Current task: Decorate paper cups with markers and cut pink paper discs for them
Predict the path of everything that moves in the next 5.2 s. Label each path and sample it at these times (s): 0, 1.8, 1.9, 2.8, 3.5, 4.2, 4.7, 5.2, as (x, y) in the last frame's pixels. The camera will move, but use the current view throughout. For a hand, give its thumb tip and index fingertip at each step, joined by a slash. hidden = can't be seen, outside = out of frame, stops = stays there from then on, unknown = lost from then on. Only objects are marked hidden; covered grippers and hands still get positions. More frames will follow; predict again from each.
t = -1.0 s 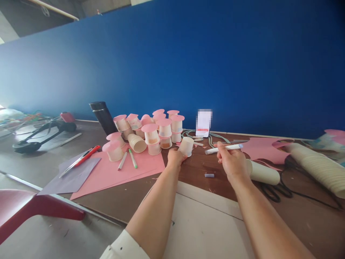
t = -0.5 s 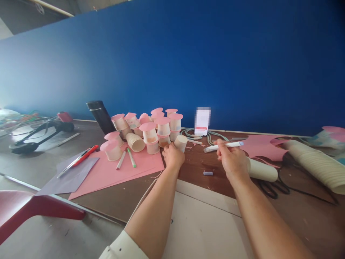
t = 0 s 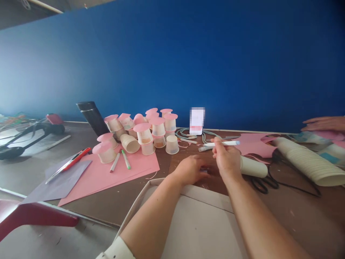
white marker with lavender end: (222, 144) hidden (293, 118) (217, 156) (215, 169) (227, 150) (216, 154) (213, 160)
lavender marker cap: (204, 170) (205, 177) (206, 178) (204, 177) (207, 175) (203, 156) stops
pink paper scrap with round cutouts: (254, 145) hidden (256, 123) (191, 151) (193, 156) (194, 167) (192, 170) (192, 170)
tall white paper cup: (253, 167) (253, 167) (253, 167) (253, 167) (253, 167) (246, 164) (232, 155) (232, 155)
left hand: (209, 174)/(208, 168) (208, 178)/(203, 176) (211, 181)/(205, 177) (188, 155)/(186, 158) (184, 162)/(184, 164) (180, 172)/(179, 172) (178, 147)/(162, 135) (178, 147)/(166, 135)

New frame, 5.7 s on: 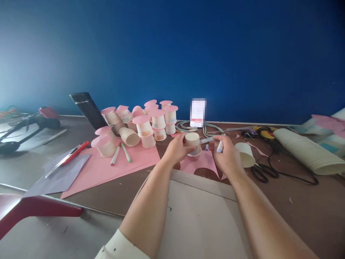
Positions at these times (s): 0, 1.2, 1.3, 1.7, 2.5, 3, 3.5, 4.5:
short white paper cup: (193, 144) (194, 151) stops
white marker with lavender end: (221, 145) (224, 140) (225, 139) (222, 140) (215, 146) (207, 156) (206, 157) (216, 152)
left hand: (195, 148)/(191, 135) (197, 137)/(195, 132) (201, 140)/(201, 136) (201, 148)/(198, 140) stops
right hand: (214, 146)/(212, 138) (217, 135)/(215, 136) (217, 134)/(214, 137) (215, 135)/(212, 143) (209, 143)/(211, 150) (198, 159)/(199, 158) (199, 161)/(198, 160) (210, 155)/(208, 156)

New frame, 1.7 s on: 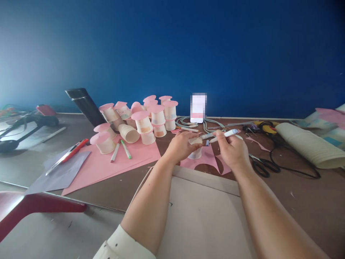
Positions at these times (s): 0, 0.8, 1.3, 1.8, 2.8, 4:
white marker with lavender end: (224, 135) (216, 142) (209, 152) (207, 153) (217, 148) (215, 142)
right hand: (217, 130)/(214, 139) (210, 139)/(213, 146) (200, 155)/(201, 154) (201, 157)/(199, 156) (211, 151)/(210, 152) (208, 144)/(209, 150)

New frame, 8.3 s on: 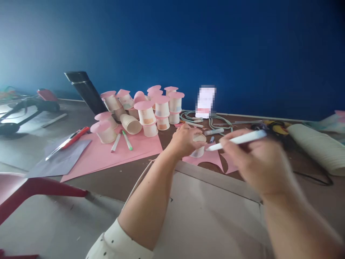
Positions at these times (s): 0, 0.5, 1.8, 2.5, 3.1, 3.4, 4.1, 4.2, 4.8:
short white paper cup: (198, 145) (199, 143) (198, 143) (198, 145) (198, 145) (199, 145) (193, 137) (189, 131) (182, 128)
white marker with lavender end: (236, 141) (206, 159) (203, 157) (210, 159) (228, 155) (232, 153) (230, 154) (231, 154) (240, 151)
left hand: (206, 142)/(202, 133) (205, 143)/(203, 134) (205, 143)/(203, 133) (206, 142)/(202, 132) (206, 143)/(202, 133) (205, 142)/(204, 133) (197, 133)/(194, 124) (192, 128)/(187, 119) (184, 128)/(180, 122)
right hand: (222, 143)/(222, 147) (199, 158)/(196, 153) (197, 156)/(195, 155) (204, 159)/(201, 158) (218, 153)/(216, 152) (224, 151)/(222, 151) (222, 151)/(221, 152) (223, 151)/(221, 152) (231, 146)/(230, 144)

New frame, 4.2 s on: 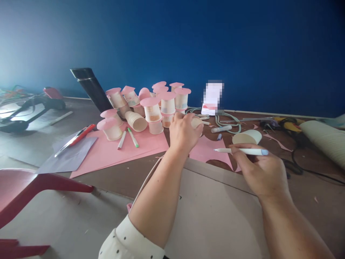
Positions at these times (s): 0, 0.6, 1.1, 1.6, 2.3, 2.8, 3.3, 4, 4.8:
short white paper cup: (197, 127) (190, 124) (192, 121) stops
white marker with lavender end: (242, 151) (252, 148) (241, 118) (229, 122) (244, 115) (232, 117) (219, 115) (218, 125) (215, 124)
lavender marker cap: (219, 137) (219, 137) (219, 137) (218, 131) (216, 119) (210, 124) (191, 114) (194, 114) (199, 116)
left hand: (200, 124)/(195, 116) (191, 125)/(187, 118) (189, 120)/(187, 111) (202, 132)/(202, 134) (207, 121)/(210, 124) (217, 121)/(214, 123) (186, 110)/(187, 113) (191, 108)/(191, 114) (201, 109)/(199, 117)
right hand: (234, 148)/(231, 149) (243, 143)/(241, 141) (228, 126)/(224, 117) (220, 135)/(218, 131) (218, 120)/(224, 116) (212, 125)/(215, 117) (227, 121)/(213, 121) (227, 120)/(211, 123) (224, 118)/(210, 118)

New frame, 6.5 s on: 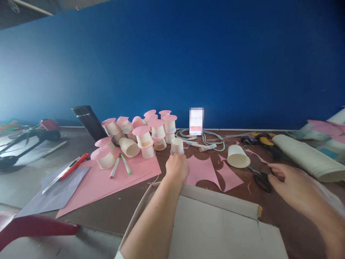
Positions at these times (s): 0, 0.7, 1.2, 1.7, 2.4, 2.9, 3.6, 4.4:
pink paper scrap with round cutouts: (201, 170) (201, 169) (201, 167) (202, 163) (175, 134) (198, 144) (196, 142) (180, 132)
black-handled scissors: (261, 177) hidden hidden (320, 153) (207, 138) (220, 138) (217, 138) (204, 155)
left hand: (186, 163)/(187, 164) (185, 167)/(182, 162) (183, 167)/(181, 160) (189, 163)/(188, 164) (168, 134)/(167, 134) (189, 142)/(189, 141) (193, 143)/(193, 141) (179, 137)/(177, 136)

